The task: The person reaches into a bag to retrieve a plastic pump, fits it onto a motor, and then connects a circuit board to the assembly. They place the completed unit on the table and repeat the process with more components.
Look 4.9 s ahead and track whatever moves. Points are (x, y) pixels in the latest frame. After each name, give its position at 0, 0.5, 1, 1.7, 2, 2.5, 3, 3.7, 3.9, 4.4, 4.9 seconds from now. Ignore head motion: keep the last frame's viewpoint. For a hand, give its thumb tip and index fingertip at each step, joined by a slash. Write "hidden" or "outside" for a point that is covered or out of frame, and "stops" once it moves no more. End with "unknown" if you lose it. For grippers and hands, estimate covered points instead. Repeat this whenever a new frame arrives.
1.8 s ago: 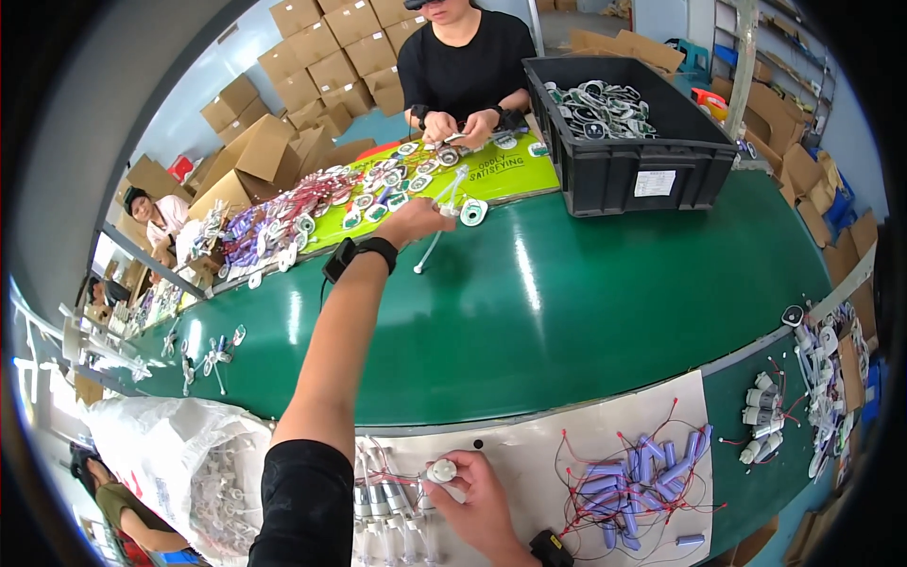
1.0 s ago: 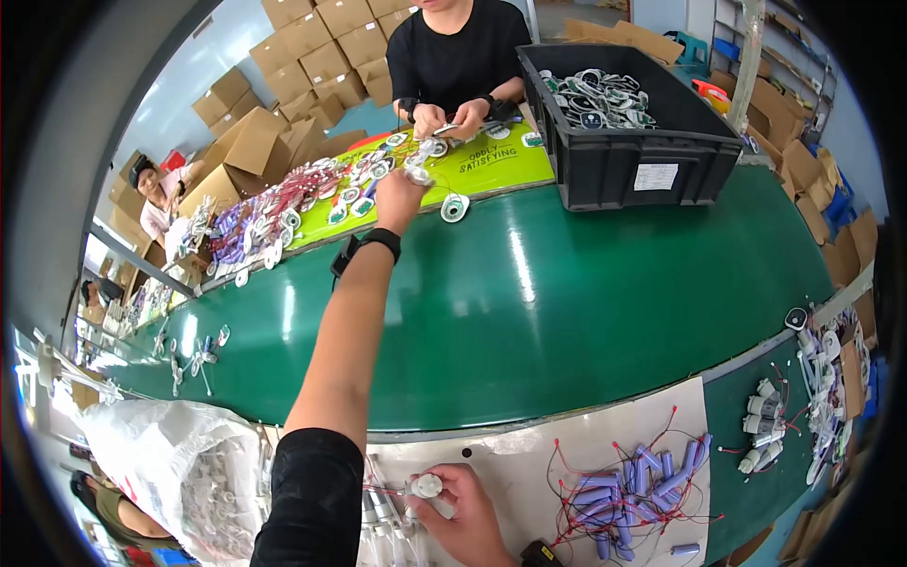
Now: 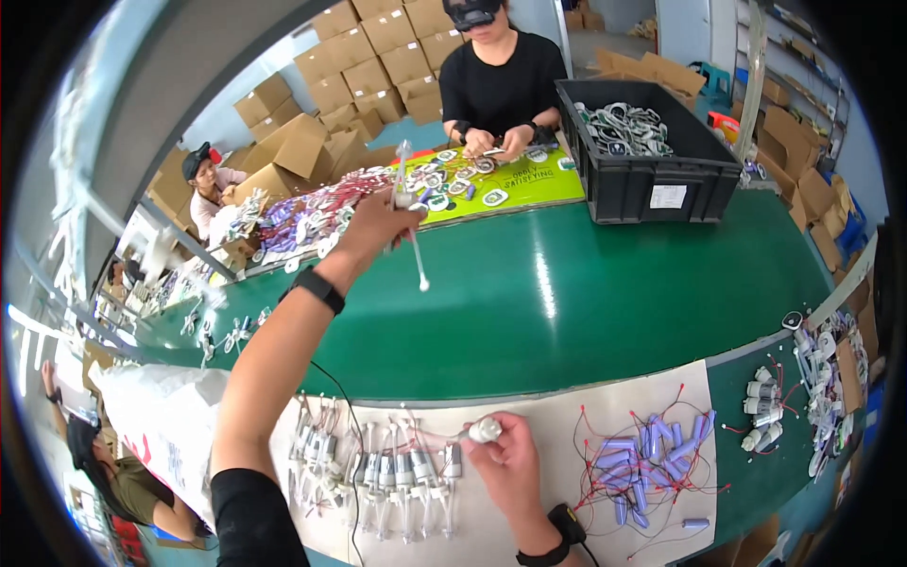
pump and motor assembly with wired circuit board: (405, 203) (358, 461) (385, 447) (411, 432) hidden hidden hidden hidden hidden hidden hidden
silver and white motor with red wire: (485, 430) (518, 393) (547, 377) (532, 382) (507, 399) (506, 403) (491, 414) (449, 444) (453, 448) (465, 457) (496, 428)
left hand: (424, 217)/(413, 219) (347, 475)/(361, 446) (338, 541)/(339, 541) (404, 463)/(401, 454) (373, 467)/(374, 461) (307, 502)/(312, 493) (374, 425)/(361, 405) (396, 440)/(426, 430) (394, 436)/(428, 433) (368, 487)/(378, 465) (236, 499)/(214, 476)
right hand: (465, 445)/(486, 421) (509, 397)/(526, 375) (537, 383)/(548, 361) (522, 391)/(535, 367) (497, 406)/(514, 380) (497, 408)/(512, 384) (489, 424)/(500, 400) (447, 460)/(463, 425) (449, 464)/(465, 429) (494, 457)/(496, 411) (502, 433)/(484, 397)

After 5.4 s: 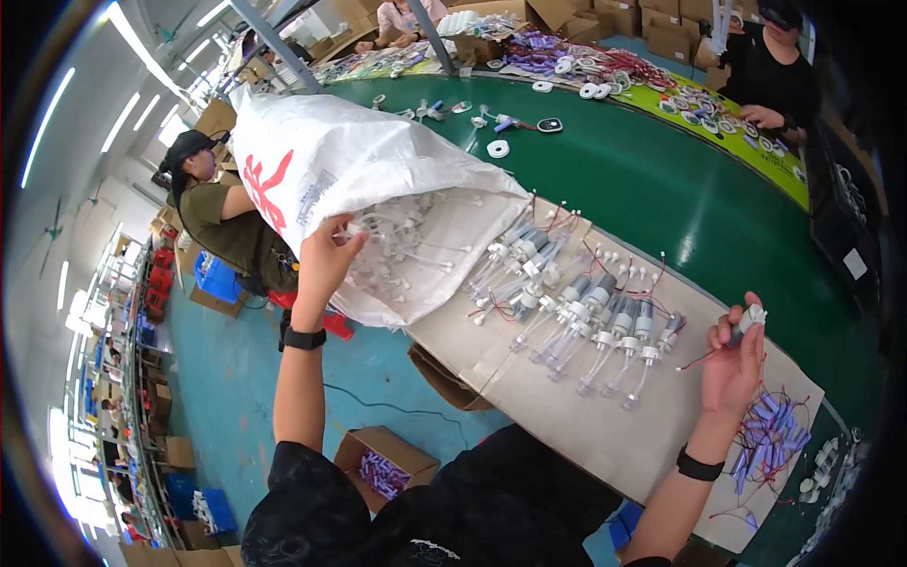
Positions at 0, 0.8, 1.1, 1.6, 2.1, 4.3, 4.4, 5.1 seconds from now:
silver and white motor with red wire: (748, 322) (726, 315) (726, 311) (703, 313) (710, 322) (712, 310) (718, 321) (689, 348)
white plastic pump with clear tubes: (350, 230) (691, 243) (688, 283) (684, 303) (684, 308) (700, 333) (709, 343) (682, 365)
left hand: (362, 239)/(349, 223) (672, 230)/(683, 223) (673, 278)/(681, 267) (680, 305)/(686, 293) (680, 309)/(689, 300) (684, 345)/(695, 304) (662, 371)/(681, 321) (515, 352)/(513, 314)
right hand: (755, 324)/(744, 292) (722, 324)/(726, 299) (719, 325)/(728, 301) (702, 328)/(711, 304) (698, 334)/(710, 307) (714, 316)/(708, 291) (717, 318)/(715, 303) (685, 357)/(703, 344)

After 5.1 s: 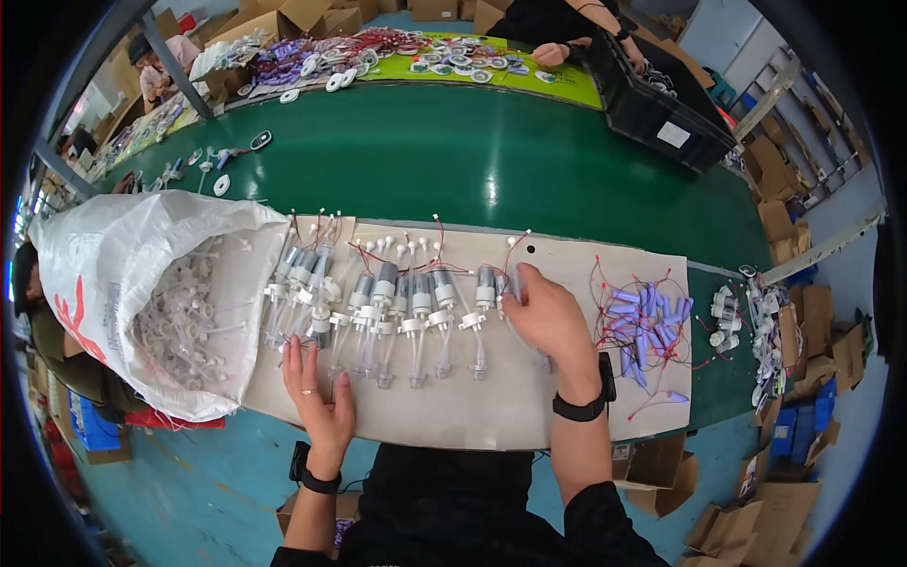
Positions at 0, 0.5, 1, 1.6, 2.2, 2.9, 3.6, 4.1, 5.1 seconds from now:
silver and white motor with red wire: (509, 291) (493, 296) stops
silver and white motor with red wire: hidden hidden hidden (720, 343) (739, 345) (759, 302) (533, 220) (552, 238) (534, 247)
right hand: (510, 300)/(525, 279) (498, 309)/(507, 296) (537, 284)/(549, 270) (733, 339)/(734, 343) (731, 338)/(738, 333) (768, 306)/(762, 281) (553, 217)/(531, 201) (569, 229)/(547, 209) (551, 236)/(526, 217)

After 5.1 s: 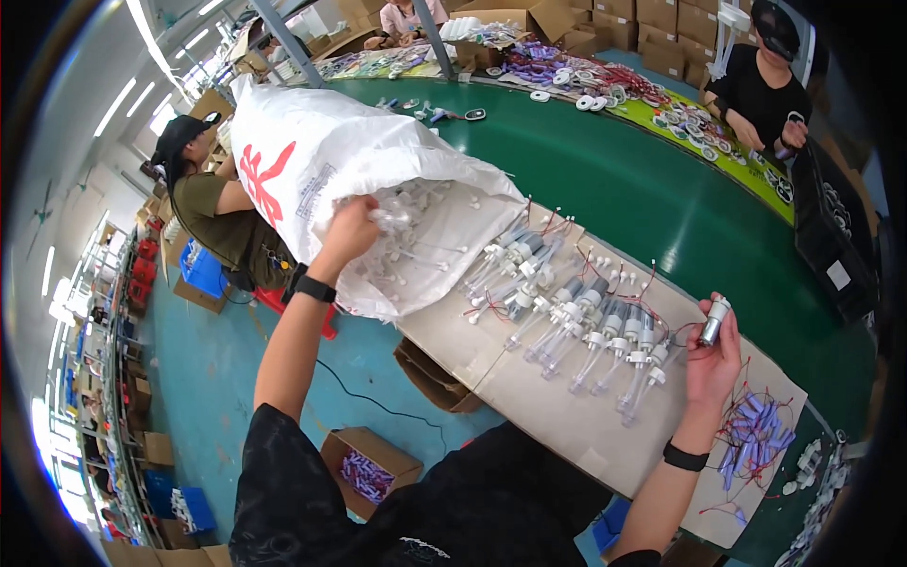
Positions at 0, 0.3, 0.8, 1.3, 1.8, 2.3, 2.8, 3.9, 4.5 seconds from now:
silver and white motor with red wire: (714, 322) (715, 322) (712, 325) (718, 321) (727, 308) (716, 315) (700, 312) (691, 318) (688, 319)
white plastic pump with clear tubes: (380, 215) (410, 232) (411, 187) (541, 191) (670, 287) (665, 302) (662, 309) (661, 319) (663, 323)
left hand: (384, 227)/(377, 208) (415, 234)/(421, 229) (418, 204)/(409, 197) (526, 160)/(547, 159) (670, 282)/(683, 260) (665, 298)/(671, 286) (667, 296)/(671, 288) (668, 310)/(673, 301) (667, 313)/(671, 307)
right hand: (730, 319)/(717, 296) (731, 318)/(719, 296) (726, 319)/(716, 297) (731, 317)/(724, 292) (721, 316)/(738, 293) (699, 325)/(719, 304) (689, 327)/(704, 306) (691, 332)/(695, 315) (685, 334)/(695, 318)

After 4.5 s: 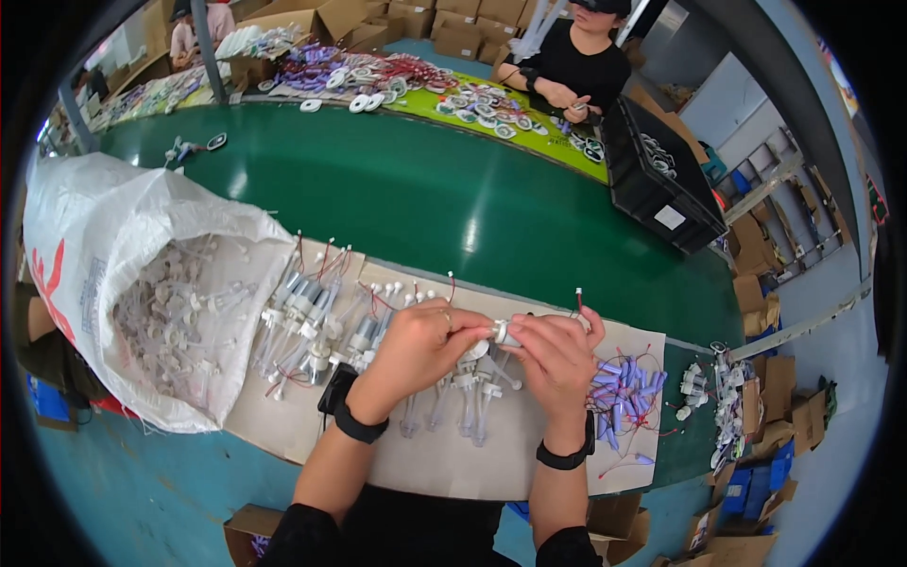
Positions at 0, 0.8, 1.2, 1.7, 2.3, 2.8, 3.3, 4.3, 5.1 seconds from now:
silver and white motor with red wire: (510, 333) (507, 338) (467, 273) (523, 320) (562, 332) (532, 349) (510, 370) (511, 369) (489, 344)
white plastic pump with clear tubes: (482, 344) (489, 341) (466, 299) (506, 356) (553, 368) (521, 391) (515, 399) (514, 405) (494, 377)
left hand: (484, 333)/(486, 325) (493, 359)/(495, 327) (453, 289)/(461, 281) (500, 350)/(498, 327) (491, 411)/(507, 391) (466, 400)/(484, 381) (473, 399)/(489, 382) (482, 392)/(485, 379) (482, 390)/(482, 382)
right hand: (512, 346)/(519, 329) (508, 351)/(508, 336) (537, 334)/(531, 325) (522, 319)/(506, 294) (548, 332)/(552, 325) (515, 352)/(537, 351) (503, 361)/(518, 364) (514, 376)/(527, 378) (506, 352)/(519, 353)

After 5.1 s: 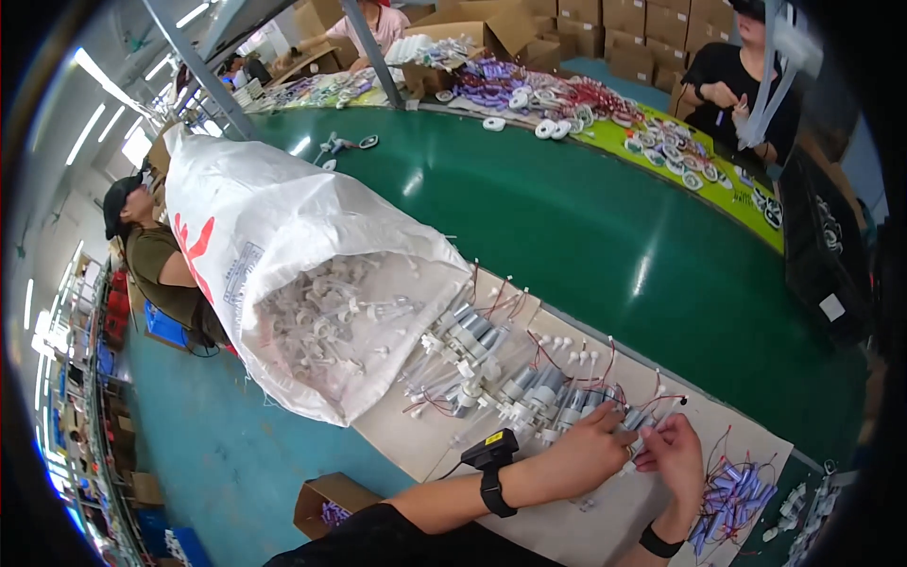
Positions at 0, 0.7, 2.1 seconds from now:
silver and white motor with red wire: (636, 421) (638, 424) (615, 453)
white plastic pump with clear tubes: (628, 454) (629, 460) (602, 481)
left hand: (612, 462)/(616, 453) (617, 464)/(616, 456) (369, 524)/(370, 518)
right hand: (649, 428)/(660, 432) (646, 426)/(652, 433) (662, 540)/(659, 538)

